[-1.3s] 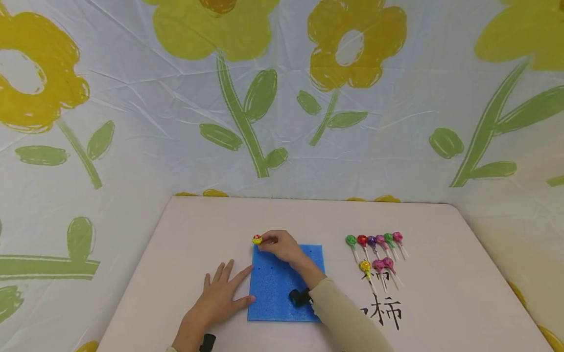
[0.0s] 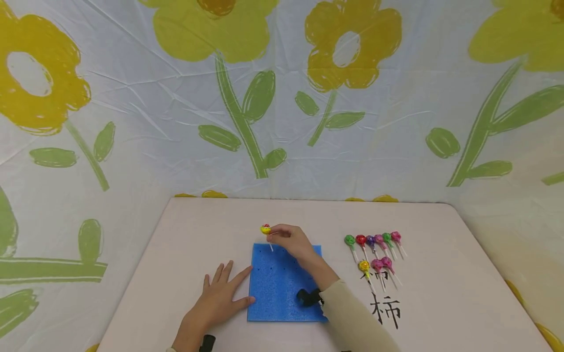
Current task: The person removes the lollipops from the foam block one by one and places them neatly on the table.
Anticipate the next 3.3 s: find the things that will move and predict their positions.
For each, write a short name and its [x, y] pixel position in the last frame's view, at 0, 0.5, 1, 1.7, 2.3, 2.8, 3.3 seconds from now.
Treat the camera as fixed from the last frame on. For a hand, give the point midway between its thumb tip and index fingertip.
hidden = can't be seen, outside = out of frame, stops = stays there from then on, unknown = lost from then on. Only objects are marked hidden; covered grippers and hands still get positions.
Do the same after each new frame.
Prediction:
yellow lollipop: [266, 231] [299, 228] [344, 236] [393, 250] [397, 260] stops
right hand: [277, 236] [310, 235] [354, 242] [405, 256] [410, 267] stops

